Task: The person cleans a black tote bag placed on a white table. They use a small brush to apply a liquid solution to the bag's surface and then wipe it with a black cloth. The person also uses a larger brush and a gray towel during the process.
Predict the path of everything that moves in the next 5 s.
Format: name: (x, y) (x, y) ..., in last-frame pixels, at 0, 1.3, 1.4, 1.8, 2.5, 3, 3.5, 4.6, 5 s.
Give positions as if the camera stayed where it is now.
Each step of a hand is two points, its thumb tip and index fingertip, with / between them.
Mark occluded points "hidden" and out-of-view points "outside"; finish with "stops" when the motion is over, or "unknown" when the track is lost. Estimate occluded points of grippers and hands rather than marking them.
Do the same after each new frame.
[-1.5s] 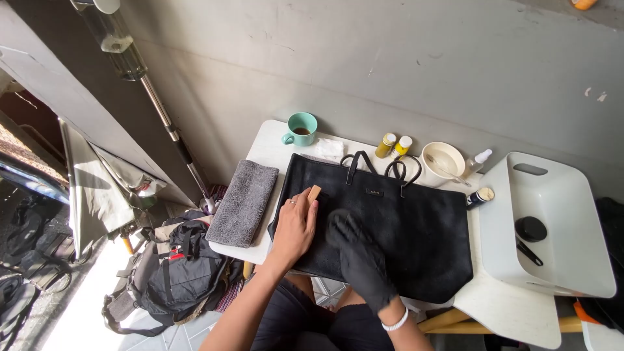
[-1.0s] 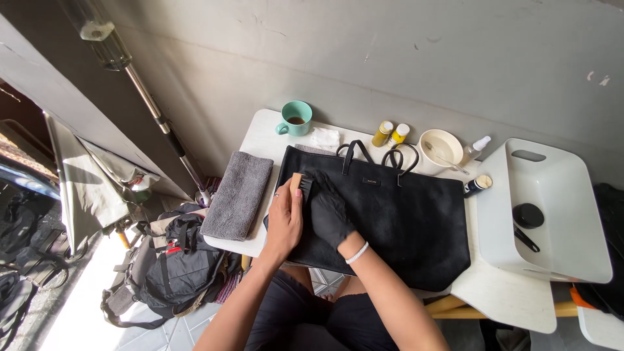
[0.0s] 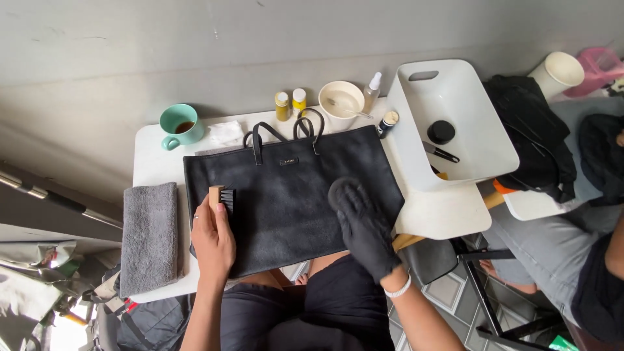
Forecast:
wooden brush with black bristles: (221, 202) (227, 199) (223, 199) (178, 189) (150, 151) (151, 158) stops
round black sponge pad: (346, 195) (364, 225) (369, 215) (357, 209) (351, 209) (412, 214) (433, 214) (429, 213) (428, 213)
left hand: (217, 205)/(214, 193) (226, 201)/(220, 188) (220, 202)/(214, 187) (193, 192)/(164, 181) (156, 157)/(141, 157) (236, 224)/(219, 210) (231, 225)/(220, 214) (225, 227)/(218, 216) (225, 228)/(218, 215)
right hand: (337, 213)/(338, 190) (383, 224)/(384, 207) (387, 210)/(390, 195) (352, 201)/(365, 185) (327, 225)/(359, 181) (391, 221)/(417, 208) (389, 197)/(395, 186) (371, 107)/(376, 106) (370, 123)/(369, 128)

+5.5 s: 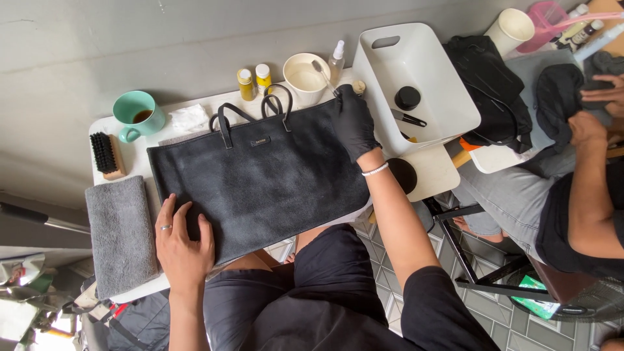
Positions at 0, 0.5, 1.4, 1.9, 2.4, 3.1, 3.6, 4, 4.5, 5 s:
clear gray toothbrush: (328, 81) (294, 142) (281, 146) (274, 149) (269, 153) (278, 152) (288, 147) (283, 144) (275, 148) (276, 147)
right hand: (339, 98)/(338, 99) (311, 157)/(301, 145) (304, 162)/(286, 151) (299, 162)/(278, 153) (296, 167)/(278, 156) (302, 164)/(284, 153) (306, 160)/(295, 149) (298, 157)/(286, 145) (289, 159)/(277, 148) (287, 158)/(278, 147)

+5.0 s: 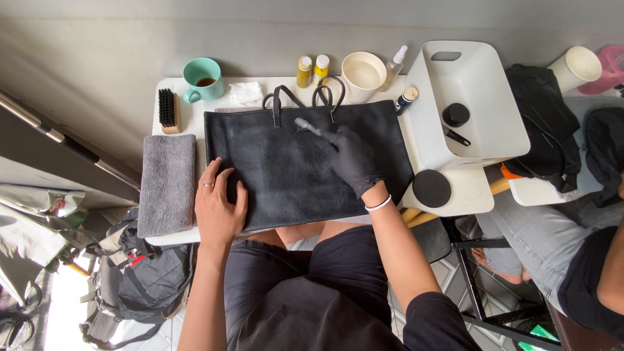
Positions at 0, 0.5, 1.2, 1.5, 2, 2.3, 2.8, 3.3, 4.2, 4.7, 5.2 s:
clear gray toothbrush: (319, 134) (316, 128) (323, 146) (299, 156) (325, 146) (308, 175) (310, 138) (322, 142) (329, 170) (303, 162) (324, 143)
right hand: (327, 146)/(320, 134) (329, 146)/(318, 132) (326, 167)/(322, 152) (307, 178)/(301, 158) (331, 172)/(328, 148) (324, 199)/(312, 175) (317, 163)/(312, 142) (328, 166)/(321, 142) (344, 190)/(346, 163) (316, 186)/(306, 163) (334, 166)/(328, 150)

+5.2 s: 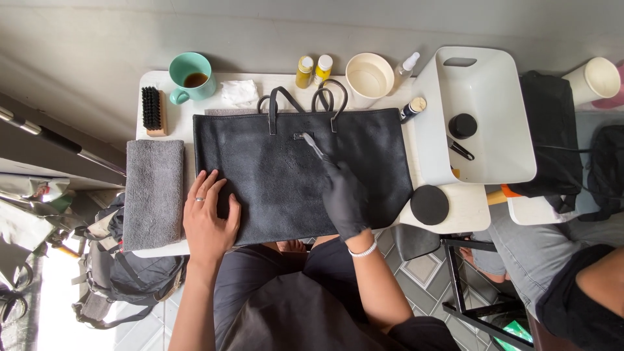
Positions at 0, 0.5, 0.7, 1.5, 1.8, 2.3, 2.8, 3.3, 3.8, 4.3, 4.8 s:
clear gray toothbrush: (319, 152) (337, 183) (333, 155) (327, 143) (298, 150) (341, 157) (306, 179) (324, 144) (319, 194) (300, 186) (302, 173)
right hand: (328, 177)/(322, 159) (348, 209)/(341, 187) (340, 180)/(337, 162) (334, 165)/(329, 151) (306, 173)/(297, 152) (349, 184)/(343, 162) (320, 201)/(313, 176) (332, 164)/(325, 147) (332, 214)/(324, 203) (311, 204)/(305, 189) (317, 193)/(308, 175)

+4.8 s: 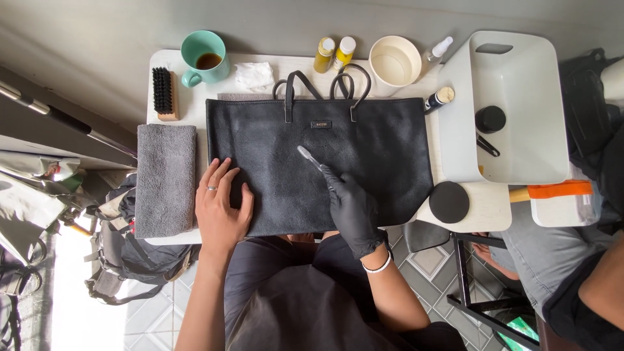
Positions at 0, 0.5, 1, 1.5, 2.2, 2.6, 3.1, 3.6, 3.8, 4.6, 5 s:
clear gray toothbrush: (318, 165) (302, 178) (312, 178) (390, 118) (409, 76) (398, 116) (324, 186) (334, 169) (340, 181) (335, 165) (349, 161)
right hand: (333, 187)/(324, 168) (318, 191)/(305, 177) (328, 200)/(314, 180) (393, 129)/(385, 115) (418, 81)/(411, 89) (407, 124)/(394, 124) (329, 200)/(321, 186) (335, 186)/(334, 170) (347, 198)/(342, 183) (340, 183)/(340, 170) (354, 180)/(353, 166)

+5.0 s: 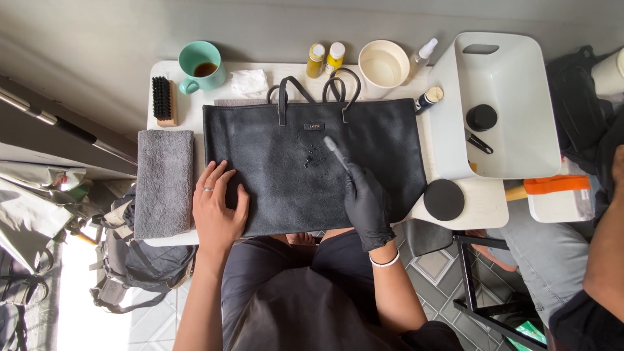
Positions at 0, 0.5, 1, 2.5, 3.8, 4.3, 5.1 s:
clear gray toothbrush: (342, 160) (392, 127) (389, 75) (310, 191) (382, 96) (321, 191) (370, 173)
right hand: (347, 179)/(346, 165) (392, 142)/(394, 127) (398, 76)/(401, 68) (323, 212)/(316, 198) (393, 104)/(383, 106) (336, 212)/(331, 197) (376, 192)/(375, 180)

